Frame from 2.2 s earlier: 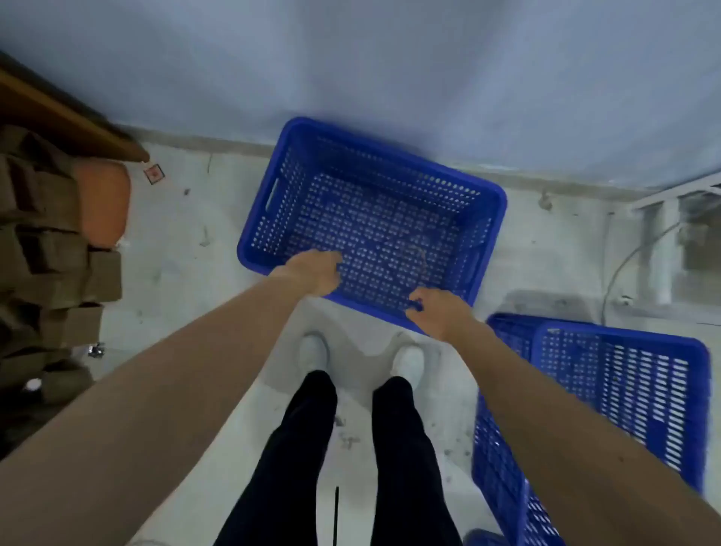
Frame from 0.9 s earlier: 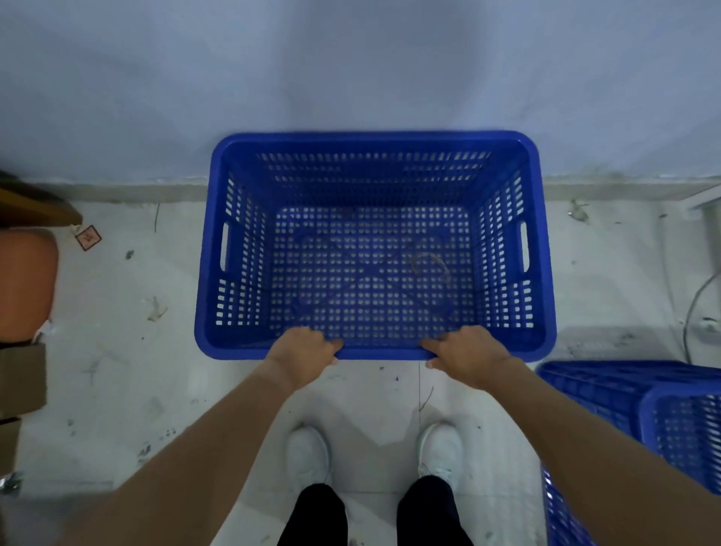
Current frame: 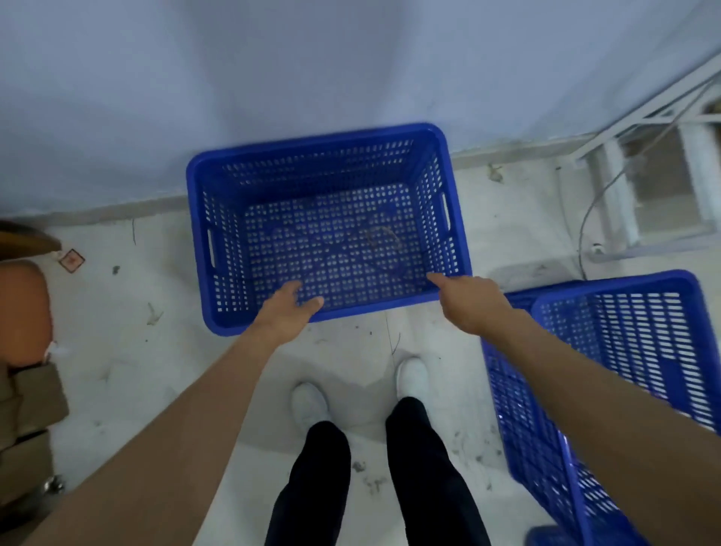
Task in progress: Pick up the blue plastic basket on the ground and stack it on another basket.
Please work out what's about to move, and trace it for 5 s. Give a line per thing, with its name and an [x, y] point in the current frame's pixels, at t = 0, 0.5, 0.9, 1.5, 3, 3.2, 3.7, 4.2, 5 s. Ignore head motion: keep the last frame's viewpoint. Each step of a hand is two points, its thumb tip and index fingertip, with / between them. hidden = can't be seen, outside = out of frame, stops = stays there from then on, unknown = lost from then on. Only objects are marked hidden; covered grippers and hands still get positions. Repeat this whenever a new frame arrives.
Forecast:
blue plastic basket: [614, 377] [614, 377] [614, 377] [614, 377] [581, 396] [594, 412] outside outside [457, 239]
left hand: [323, 301]/[302, 284] [559, 364]/[523, 328] outside outside [567, 421]/[563, 412] [594, 443]/[587, 433] outside unknown
right hand: [447, 294]/[432, 274] outside outside outside outside outside outside unknown

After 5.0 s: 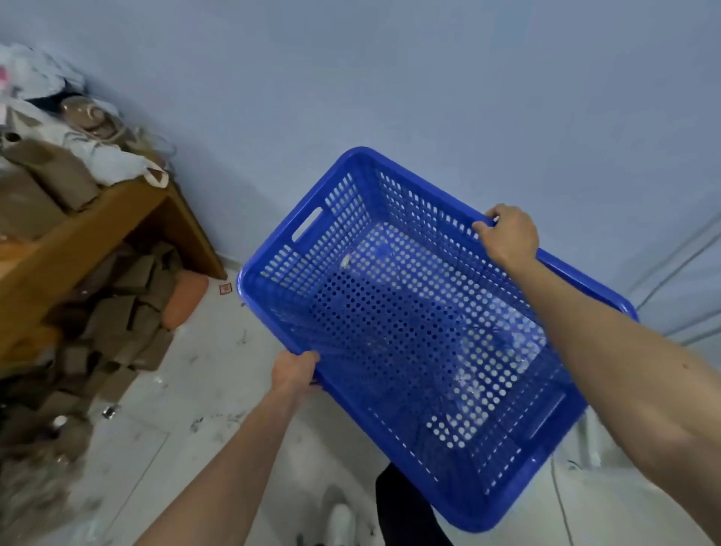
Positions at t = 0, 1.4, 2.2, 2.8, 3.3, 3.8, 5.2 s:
blue plastic basket: [428, 332] [390, 330] [384, 316] [383, 310] [385, 308] [384, 304] [387, 310]
left hand: [318, 358]/[314, 356] [349, 351]/[347, 348] [337, 337]/[326, 340] [320, 350]/[330, 336] [318, 349]/[334, 338] [322, 340]/[336, 333] [326, 349]/[335, 335]
right hand: [479, 223]/[487, 224] [414, 243]/[413, 238] [386, 318]/[387, 306] [409, 390]/[418, 366] [453, 386]/[458, 379] [456, 386]/[457, 384] [405, 371]/[422, 361]

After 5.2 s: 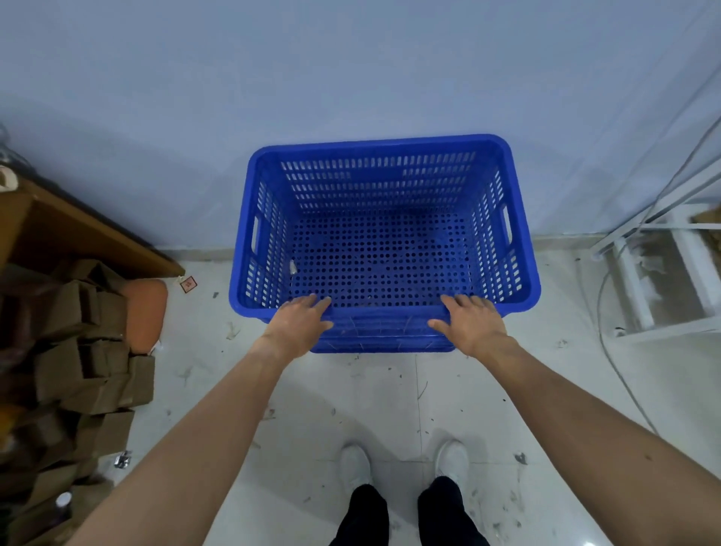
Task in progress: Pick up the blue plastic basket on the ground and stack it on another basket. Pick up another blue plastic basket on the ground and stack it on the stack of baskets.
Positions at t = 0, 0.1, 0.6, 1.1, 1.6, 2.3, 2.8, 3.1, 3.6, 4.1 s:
left hand: [320, 327]/[324, 304] [323, 322]/[322, 297] [365, 333]/[347, 315] [589, 488]/[544, 475] outside outside outside outside outside outside
right hand: [432, 318]/[447, 296] [436, 319]/[452, 293] [439, 357]/[470, 320] outside/[704, 504] outside unknown

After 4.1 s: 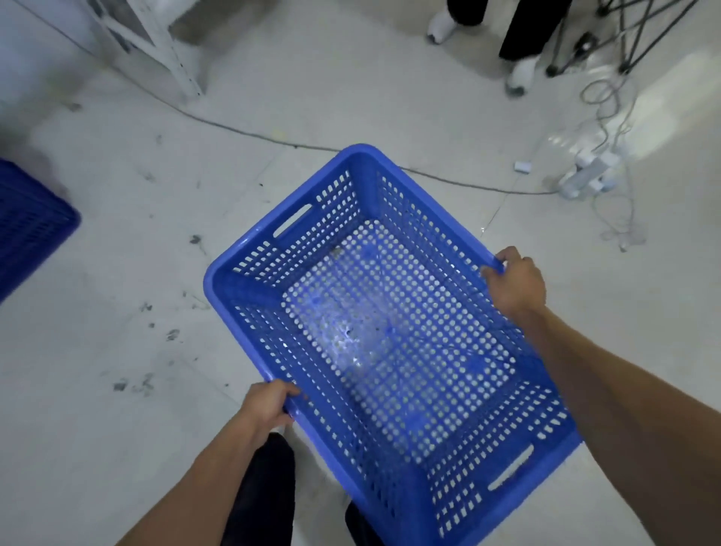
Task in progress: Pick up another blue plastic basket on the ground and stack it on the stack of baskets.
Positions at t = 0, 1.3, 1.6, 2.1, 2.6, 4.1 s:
blue plastic basket: [394, 349] hidden hidden hidden outside outside

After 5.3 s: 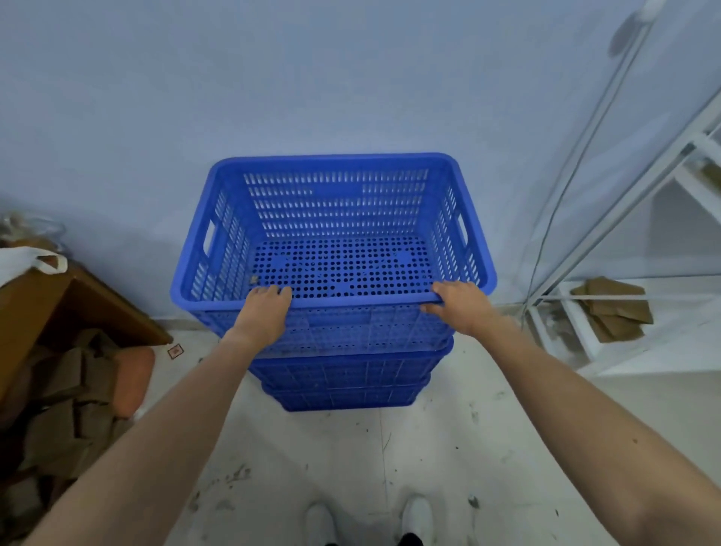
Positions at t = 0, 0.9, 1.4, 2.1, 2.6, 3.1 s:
left hand: [278, 313]/[284, 298] [274, 319]/[278, 303] [274, 318]/[283, 294] [274, 319]/[281, 298] [274, 327]/[278, 291] [296, 360]/[289, 299]
right hand: [423, 306]/[440, 305] [425, 307]/[441, 306] [412, 307]/[419, 296] [411, 306]/[426, 291] [404, 321]/[418, 284] [391, 325]/[421, 291]

